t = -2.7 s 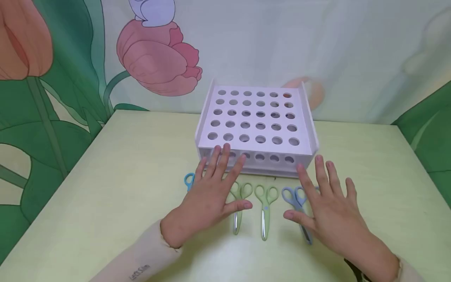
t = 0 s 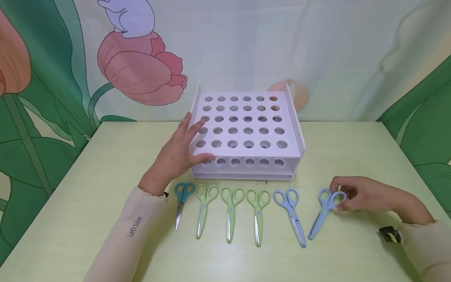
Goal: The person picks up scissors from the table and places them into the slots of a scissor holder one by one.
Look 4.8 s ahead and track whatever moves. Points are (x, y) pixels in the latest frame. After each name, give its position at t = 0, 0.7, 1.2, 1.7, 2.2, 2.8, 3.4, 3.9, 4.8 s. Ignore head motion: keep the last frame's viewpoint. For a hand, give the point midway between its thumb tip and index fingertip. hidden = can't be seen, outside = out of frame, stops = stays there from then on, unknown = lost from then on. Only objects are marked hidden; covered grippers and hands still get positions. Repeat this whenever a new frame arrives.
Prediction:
light blue scissors: (325, 210) (328, 194) (337, 182) (333, 167) (325, 144) (305, 130) (297, 127) (291, 131) (285, 140)
right hand: (327, 197) (328, 177) (334, 160) (336, 152) (335, 135) (317, 126) (307, 122) (299, 127) (290, 134)

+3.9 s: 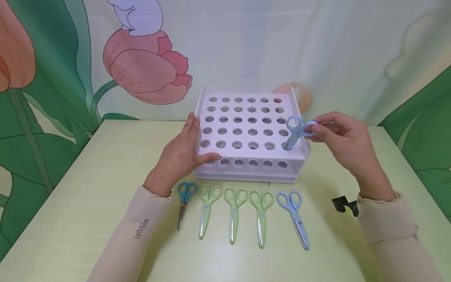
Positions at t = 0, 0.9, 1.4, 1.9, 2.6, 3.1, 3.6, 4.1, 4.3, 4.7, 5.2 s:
light blue scissors: (296, 133) (289, 142) stops
light blue scissors: (295, 215) (295, 215) (295, 215) (295, 215) (295, 215) (295, 215) (295, 215) (295, 215) (294, 217) (297, 215) (298, 200)
right hand: (304, 129) (295, 135) (292, 138) (292, 138) (308, 135) (305, 170) (293, 188) (292, 194) (292, 198) (302, 201) (310, 186)

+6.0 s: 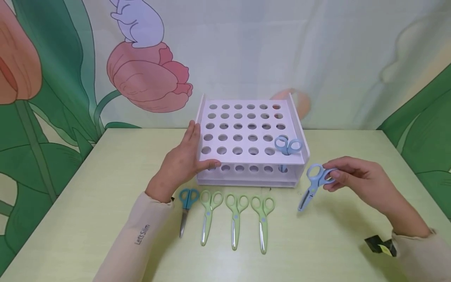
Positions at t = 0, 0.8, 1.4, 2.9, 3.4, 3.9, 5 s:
light blue scissors: (313, 186) (308, 161) (296, 145) (264, 132) (260, 136) (258, 140) (254, 147)
right hand: (320, 170) (316, 148) (307, 135) (274, 125) (268, 129) (264, 134) (258, 145)

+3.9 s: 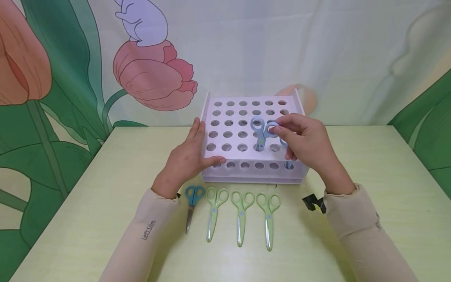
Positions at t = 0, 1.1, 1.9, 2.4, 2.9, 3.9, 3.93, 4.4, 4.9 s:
light blue scissors: (262, 137) (258, 145) stops
right hand: (269, 131) (263, 142) (263, 143) (266, 136) (274, 139) (271, 186) (270, 187) (270, 194) (268, 198)

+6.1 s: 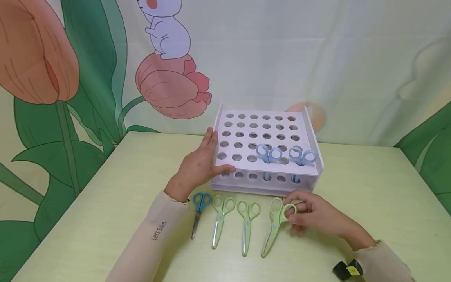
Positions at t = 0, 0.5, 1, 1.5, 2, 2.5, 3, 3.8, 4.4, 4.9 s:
light green scissors: (276, 226) (284, 215) (283, 208) (283, 188) (278, 170) (261, 149) (242, 140) (236, 149) (236, 151) (236, 154)
right hand: (282, 207) (287, 192) (287, 187) (291, 171) (290, 156) (273, 143) (251, 135) (240, 143) (241, 145) (240, 149)

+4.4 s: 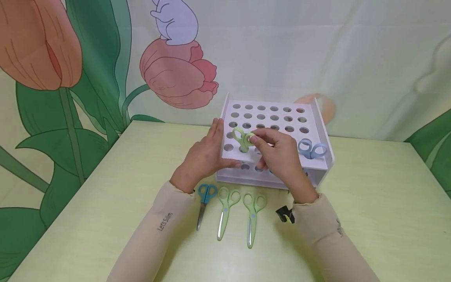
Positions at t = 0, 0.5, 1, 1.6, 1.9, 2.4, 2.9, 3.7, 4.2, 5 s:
light green scissors: (252, 215) (252, 215) (252, 215) (252, 215) (252, 215) (252, 215) (252, 215) (254, 219) (258, 217) (281, 194)
right hand: (249, 138) (247, 141) (247, 143) (256, 142) (265, 146) (275, 177) (268, 188) (258, 201) (267, 206) (280, 172)

